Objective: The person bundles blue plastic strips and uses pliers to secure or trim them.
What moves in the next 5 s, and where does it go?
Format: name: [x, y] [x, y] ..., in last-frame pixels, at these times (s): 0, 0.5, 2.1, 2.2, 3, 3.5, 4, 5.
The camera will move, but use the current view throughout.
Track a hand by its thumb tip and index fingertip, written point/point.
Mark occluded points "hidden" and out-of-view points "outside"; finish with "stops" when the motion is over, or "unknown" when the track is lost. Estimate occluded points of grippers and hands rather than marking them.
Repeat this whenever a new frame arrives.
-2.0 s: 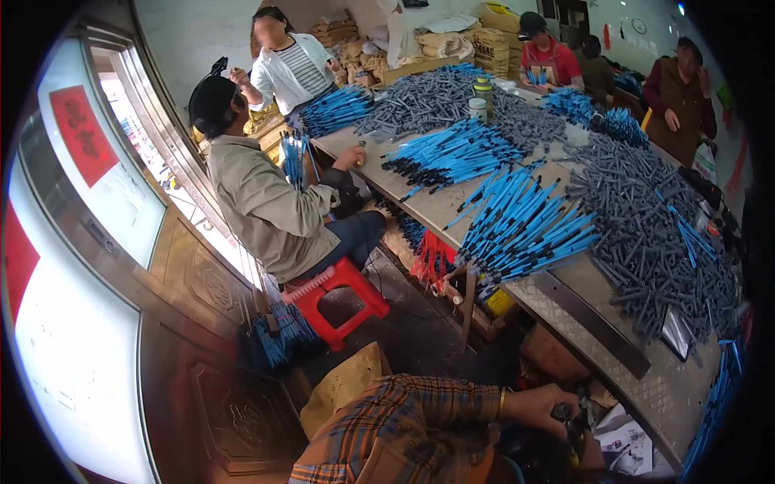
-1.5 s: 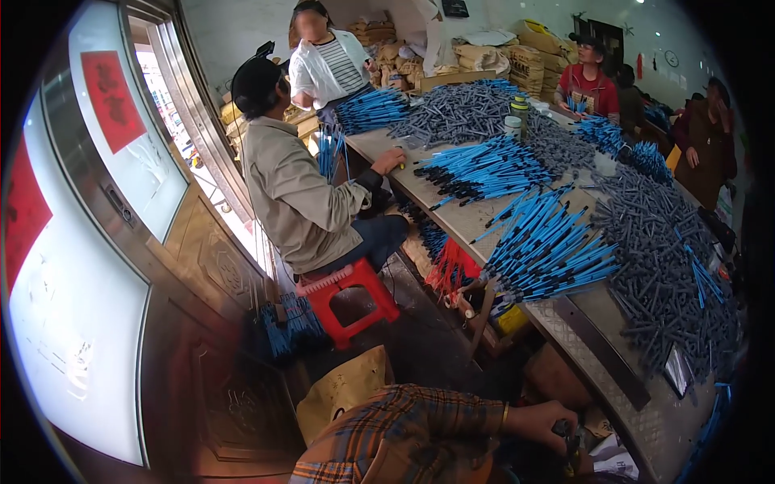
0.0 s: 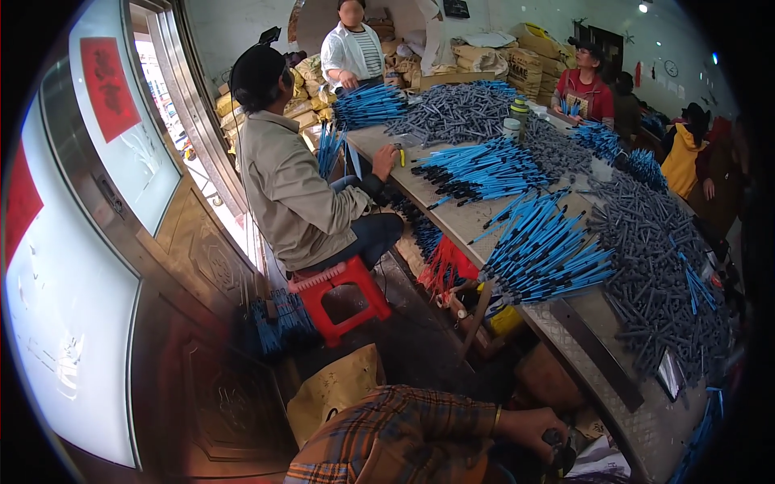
yellow-handled pliers: [564, 460] [564, 459] [561, 468] [561, 468] [553, 470] [541, 473] [542, 472] [548, 472]
bundle of blue plastic strips: [553, 443] [552, 443] [552, 445] [552, 445] [548, 445] [541, 445] [544, 443] [536, 438]

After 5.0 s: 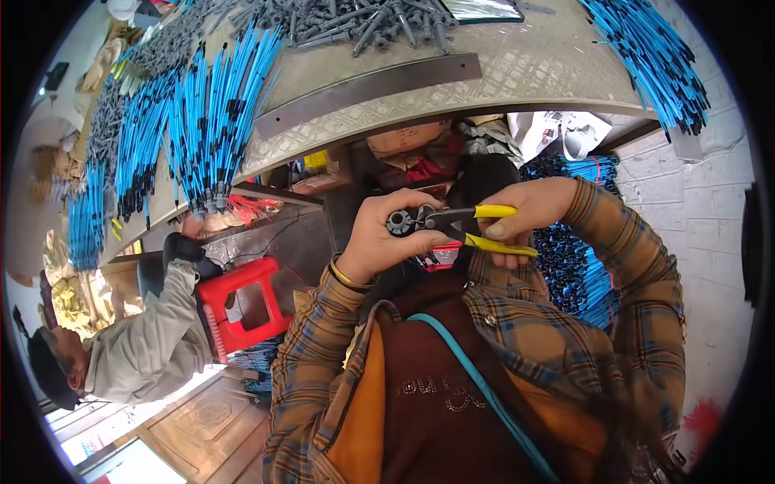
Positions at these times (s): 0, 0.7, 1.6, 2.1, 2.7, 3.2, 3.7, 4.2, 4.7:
yellow-handled pliers: [476, 226] [476, 222] [460, 196] [423, 168] [429, 196] [426, 212] [460, 184] [453, 209] [460, 214]
bundle of blue plastic strips: [406, 230] [406, 225] [407, 223] [373, 213] [399, 230] [409, 238] [389, 213] [395, 223] [397, 223]
left hand: [441, 243]/[436, 210] [442, 235]/[438, 211] [430, 205]/[422, 188] [322, 177]/[368, 147] [384, 202]/[392, 165] [419, 230]/[414, 206] [402, 208]/[392, 197] [409, 218]/[401, 198] [415, 226]/[411, 203]
right hand: [488, 235]/[487, 241] [487, 235]/[491, 245] [471, 218]/[483, 195] [426, 200]/[425, 194] [420, 215]/[418, 203] [417, 227]/[422, 218] [465, 209]/[459, 198] [466, 234]/[450, 211] [469, 241]/[458, 230]

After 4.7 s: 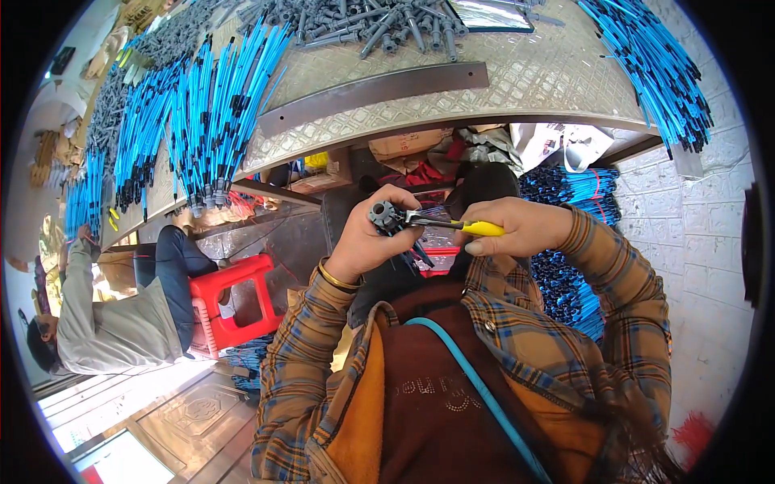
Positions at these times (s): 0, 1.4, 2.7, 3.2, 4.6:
yellow-handled pliers: [463, 225] [486, 239] [492, 240] [486, 229] [488, 248]
bundle of blue plastic strips: [398, 231] [425, 231] [426, 228] [425, 229] [423, 234]
left hand: [417, 234]/[414, 211] [445, 236]/[444, 211] [447, 242]/[449, 212] [443, 242]/[443, 211] [447, 263]/[449, 234]
right hand: [471, 254]/[460, 241] [498, 255]/[475, 240] [503, 265]/[481, 257] [502, 239]/[488, 218] [504, 250]/[502, 270]

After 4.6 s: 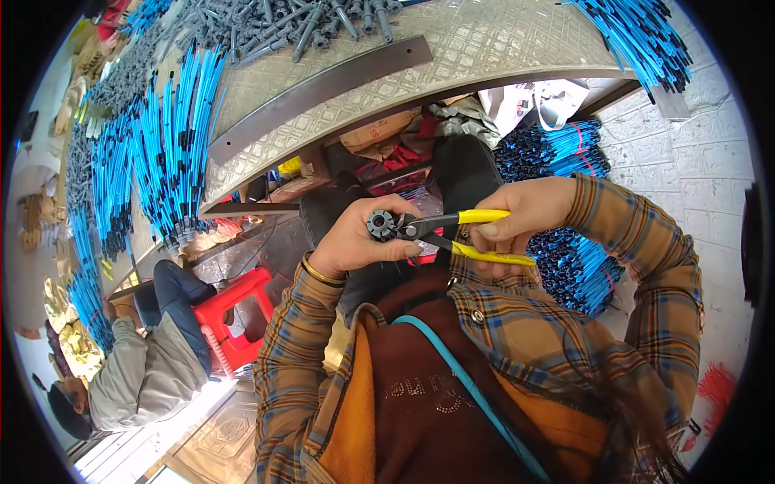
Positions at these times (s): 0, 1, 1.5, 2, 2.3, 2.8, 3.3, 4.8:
yellow-handled pliers: [463, 234] [451, 210] [426, 195] [402, 197] [399, 192] [426, 205] [550, 56] [552, 30]
bundle of blue plastic strips: [390, 231] [389, 223] [386, 222] [370, 226] [372, 224] [388, 231] [410, 178] [373, 243]
left hand: [419, 257]/[419, 225] [417, 221]/[409, 209] [403, 207]/[400, 181] [375, 217]/[376, 190] [380, 212]/[379, 185] [403, 212]/[398, 195] [419, 190]/[417, 167] [293, 230]/[311, 222]
right hand: [479, 234]/[483, 254] [467, 227]/[473, 220] [459, 211]/[468, 187] [432, 217]/[436, 211] [435, 213]/[439, 207] [461, 216]/[468, 202] [559, 77]/[555, 55] [385, 274]/[365, 236]

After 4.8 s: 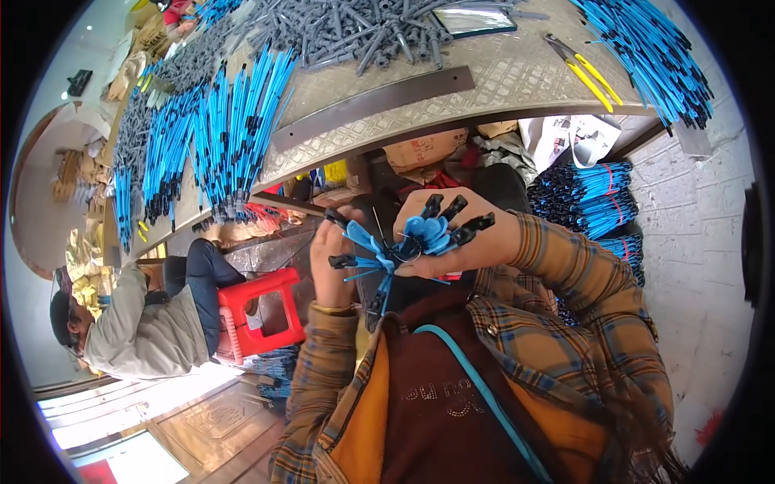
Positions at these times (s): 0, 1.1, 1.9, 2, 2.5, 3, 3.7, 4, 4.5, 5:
bundle of blue plastic strips: [406, 248] [412, 271] [489, 268] [496, 273] [467, 279] [424, 265] [439, 264] [430, 255] [400, 272] [412, 279]
gray notched plastic tube: hidden hidden hidden hidden hidden hidden hidden [384, 99] [398, 239] [408, 252]
left hand: [335, 228]/[352, 225] [401, 246]/[406, 252] [494, 239]/[494, 249] [505, 237]/[504, 246] [465, 247]/[468, 251] [410, 232]/[412, 232] [378, 39]/[369, 36] [383, 107]/[381, 95] [395, 245]/[400, 232] [401, 257]/[409, 244]
right hand: [413, 272]/[401, 235] [452, 237]/[420, 201] [495, 287]/[461, 261] [505, 286]/[468, 260] [470, 299]/[448, 277] [436, 286]/[423, 272] [441, 279]/[415, 258] [441, 271]/[415, 244] [415, 281]/[414, 264] [422, 278]/[415, 261]

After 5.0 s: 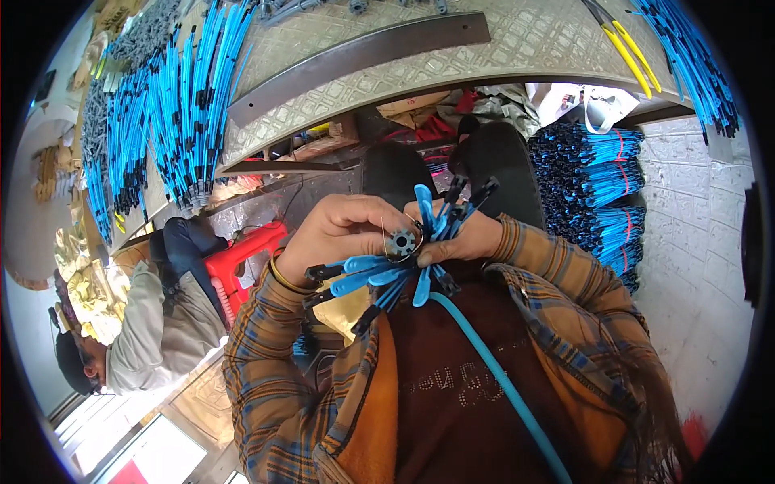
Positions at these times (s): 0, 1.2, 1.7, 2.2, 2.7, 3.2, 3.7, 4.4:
bundle of blue plastic strips: [406, 264] [411, 270] [421, 260] [425, 250] [437, 259] [444, 271] [454, 277] [450, 211]
gray notched plastic tube: [401, 243] [404, 256] [408, 247] [407, 258] [413, 258] [432, 281] [453, 279] [453, 209]
left hand: [393, 250]/[403, 233] [403, 284]/[407, 241] [418, 268]/[411, 237] [416, 279]/[411, 251] [419, 275]/[416, 247] [428, 302]/[420, 273] [434, 305]/[444, 238] [392, 194]/[372, 118]
right hand: [417, 265]/[409, 241] [424, 268]/[412, 238] [428, 265]/[399, 223] [431, 252]/[406, 211] [433, 252]/[410, 213] [434, 276]/[419, 251] [446, 277]/[432, 263] [447, 224]/[434, 210]

